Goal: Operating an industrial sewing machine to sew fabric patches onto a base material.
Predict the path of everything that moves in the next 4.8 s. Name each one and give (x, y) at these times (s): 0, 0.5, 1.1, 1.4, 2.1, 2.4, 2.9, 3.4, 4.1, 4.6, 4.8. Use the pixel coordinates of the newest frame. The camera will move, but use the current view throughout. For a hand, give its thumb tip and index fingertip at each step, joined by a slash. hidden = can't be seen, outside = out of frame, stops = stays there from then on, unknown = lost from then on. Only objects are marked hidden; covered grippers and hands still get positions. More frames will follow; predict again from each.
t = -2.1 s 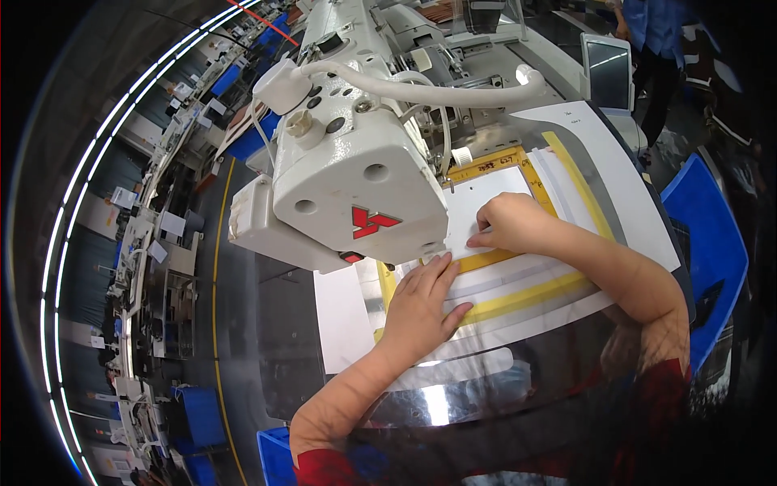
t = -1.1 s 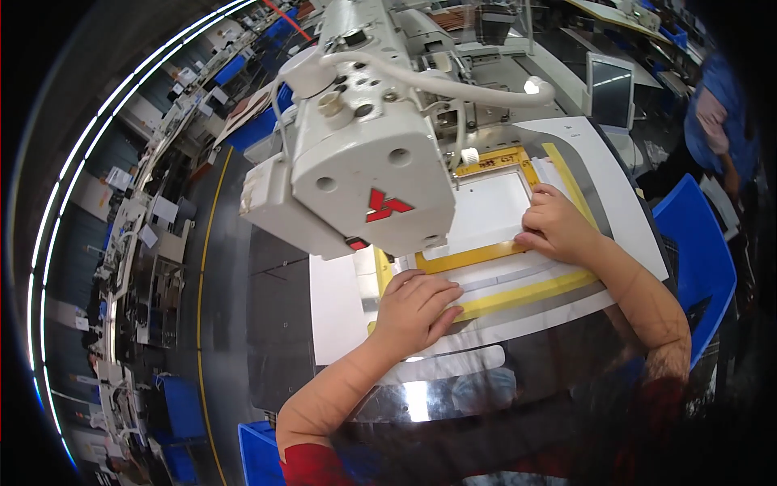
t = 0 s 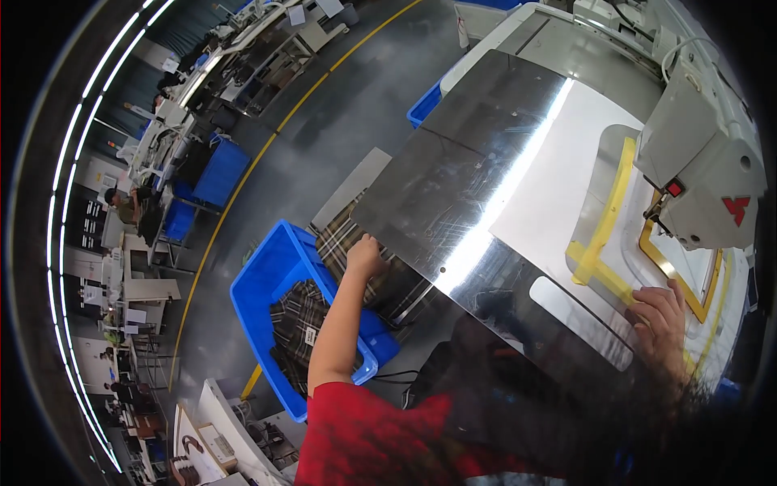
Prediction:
plaid fabric panel with rounded corners: (354, 243) (332, 223) (499, 192) (499, 198) (538, 213) (587, 241) (625, 269) (644, 242) (685, 257) stops
left hand: (387, 259)/(380, 249) (307, 225)/(318, 220) (545, 188)/(542, 167) (560, 177)/(560, 164) (598, 168)/(594, 149) (598, 183)/(600, 161) (591, 173)/(605, 158) (579, 157)/(590, 147) (592, 298)/(617, 272) (585, 296)/(614, 270) (584, 291)/(610, 269)
right hand: (636, 323)/(638, 307) (601, 380)/(603, 345) (572, 385)/(571, 346) (583, 312)/(576, 277) (587, 265)/(583, 242) (634, 304)/(635, 282) (698, 317)/(703, 307) (713, 229)/(715, 228) (669, 341)/(676, 340) stops

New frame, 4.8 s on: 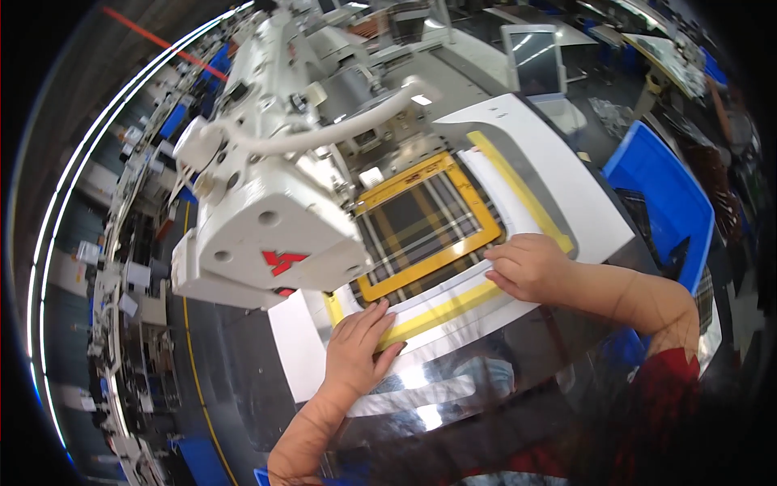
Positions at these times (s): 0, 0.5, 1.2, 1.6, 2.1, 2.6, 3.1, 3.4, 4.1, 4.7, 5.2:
plaid patch with white BIMBA Y LOLA label: hidden (619, 220) (612, 219) (670, 172) (466, 311) (411, 226) (412, 232) (422, 225) (418, 226) (424, 222) (424, 217)
left hand: (396, 345)/(389, 316) (374, 339)/(370, 318) (368, 340)/(365, 319) (425, 346)/(431, 319) (432, 316)/(427, 296) (322, 272)/(321, 263) (353, 262)/(346, 237) (367, 264)/(360, 237) (352, 265)/(355, 244) stops
right hand: (489, 274)/(496, 266) (643, 200)/(648, 199) (624, 254)/(630, 242) (675, 160)/(664, 165) (523, 235)/(501, 251) (423, 183)/(428, 187) (409, 222)/(397, 204) (395, 297)/(380, 285) (400, 296)/(378, 285) (401, 290)/(383, 280) (404, 284)/(392, 276)

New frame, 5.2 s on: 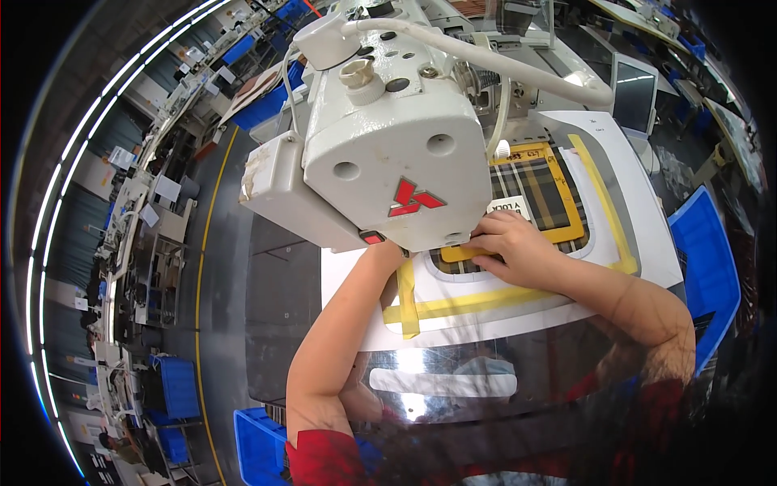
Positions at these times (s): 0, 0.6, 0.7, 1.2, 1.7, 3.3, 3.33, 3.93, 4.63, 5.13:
plaid patch with white BIMBA Y LOLA label: (512, 202) (505, 199) (504, 199) (498, 190) (507, 188) (517, 188) (519, 188) (521, 186) (516, 193) (514, 191)
left hand: (423, 223)/(436, 205) (419, 224)/(432, 204) (419, 221)/(429, 201) (421, 210)/(417, 196) (446, 237)/(447, 217) (468, 239)/(468, 212) (475, 238)/(474, 210) (517, 234)/(517, 198) (523, 237)/(519, 195) (520, 258)/(525, 230)
right hand: (479, 260)/(469, 249) (474, 255)/(466, 243) (466, 228)/(459, 210) (469, 225)/(458, 203) (545, 204)/(542, 184) (542, 211)/(537, 186) (541, 211)/(536, 186) (538, 213)/(534, 190) (556, 249)/(546, 236) (554, 249)/(546, 238)

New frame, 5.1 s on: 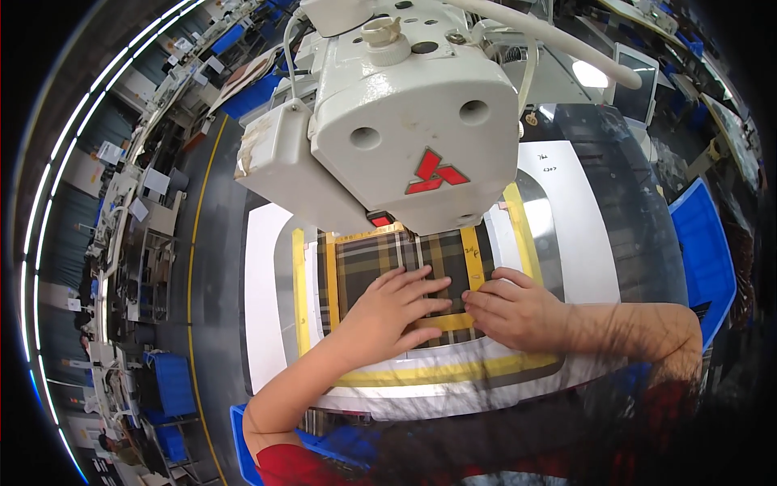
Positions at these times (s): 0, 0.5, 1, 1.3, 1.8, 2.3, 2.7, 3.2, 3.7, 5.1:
plaid fabric panel with rounded corners: (443, 339) (443, 339) (443, 339) (443, 339) (443, 339) (443, 339) (443, 339) (473, 298) (489, 283) hidden
plaid patch with white BIMBA Y LOLA label: (401, 279) (405, 275) (403, 273) (357, 274) (329, 294) (329, 294) (329, 294) (329, 294) (486, 418) hidden
left hand: (436, 334)/(447, 298) (444, 340)/(451, 302) (443, 311)/(446, 275) (437, 295)/(430, 260) (441, 339)/(435, 286) (426, 417)/(439, 407) (437, 359)/(436, 347) (429, 339)/(425, 335) (492, 339)/(511, 324) (451, 366)/(442, 355)
right hand: (485, 325)/(475, 310) (483, 317)/(474, 303) (480, 282)/(479, 273) (475, 253)/(477, 246) (478, 248)/(471, 235) (467, 289)/(458, 263) (514, 261)/(510, 256) (581, 241)/(579, 237) (572, 358)/(583, 332) (498, 374)/(491, 345)

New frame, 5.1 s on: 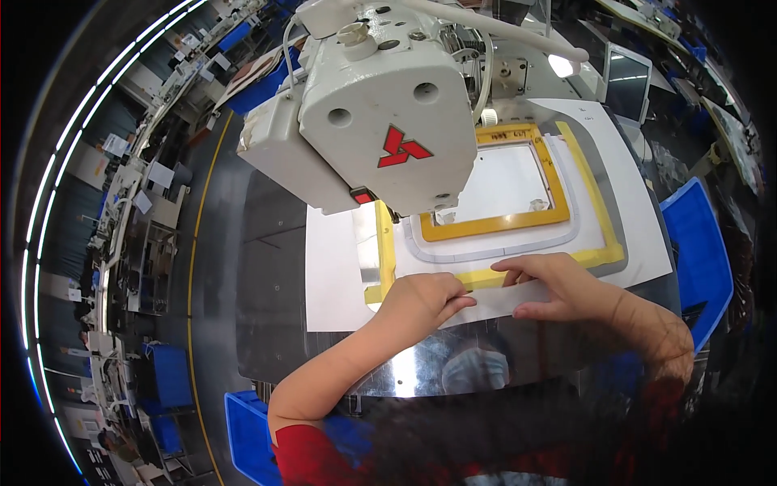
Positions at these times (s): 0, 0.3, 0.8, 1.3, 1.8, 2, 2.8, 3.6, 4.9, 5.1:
white backing sheet: hidden (483, 283) (487, 191) (480, 196) (485, 189) (483, 189) (490, 188) (500, 175) (507, 180) (507, 180)
left hand: (466, 306)/(457, 297) (477, 291)/(463, 284) (424, 224)/(421, 213) (389, 233)/(377, 231) (463, 275)/(462, 232) (464, 277)/(459, 226) (463, 269)/(461, 226) (417, 325)/(417, 311) (243, 394)/(248, 389) (227, 397)/(231, 388)
right hand: (512, 307)/(504, 281) (492, 288)/(492, 274) (483, 234)/(494, 232) (470, 211)/(483, 211) (467, 212)/(485, 207) (501, 213)/(518, 205) (530, 188)/(549, 184) (474, 235)/(464, 222) (512, 349)/(504, 351) (511, 348)/(503, 351)

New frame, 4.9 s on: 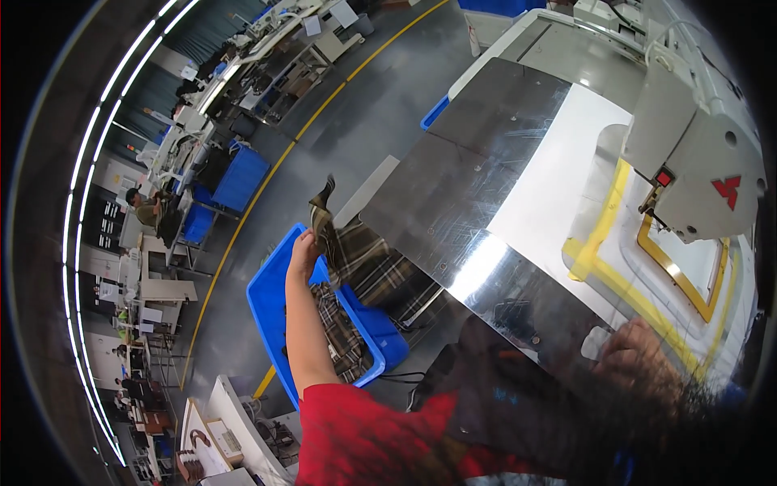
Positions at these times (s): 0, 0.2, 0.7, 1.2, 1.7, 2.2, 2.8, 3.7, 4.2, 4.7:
plaid fabric panel with rounded corners: (325, 221) (318, 229) (448, 199) (514, 224) (555, 226) (548, 233) (610, 260) (644, 269) (651, 265) (656, 255)
left hand: (316, 230)/(323, 229) (298, 223)/(308, 218) (487, 199)/(487, 195) (567, 196)/(569, 180) (613, 175)/(617, 159) (603, 179)/(606, 171) (590, 166)/(593, 145) (645, 168)/(645, 146) (639, 156)/(637, 137) (632, 155)/(631, 136)
right hand: (601, 377)/(601, 373) (600, 375)/(598, 373) (585, 371)/(583, 365) (594, 278)/(587, 258) (609, 271)/(604, 247) (599, 277)/(596, 248) (661, 317)/(664, 293) (714, 253)/(728, 230) (705, 284)/(713, 271) (709, 248)/(713, 243)

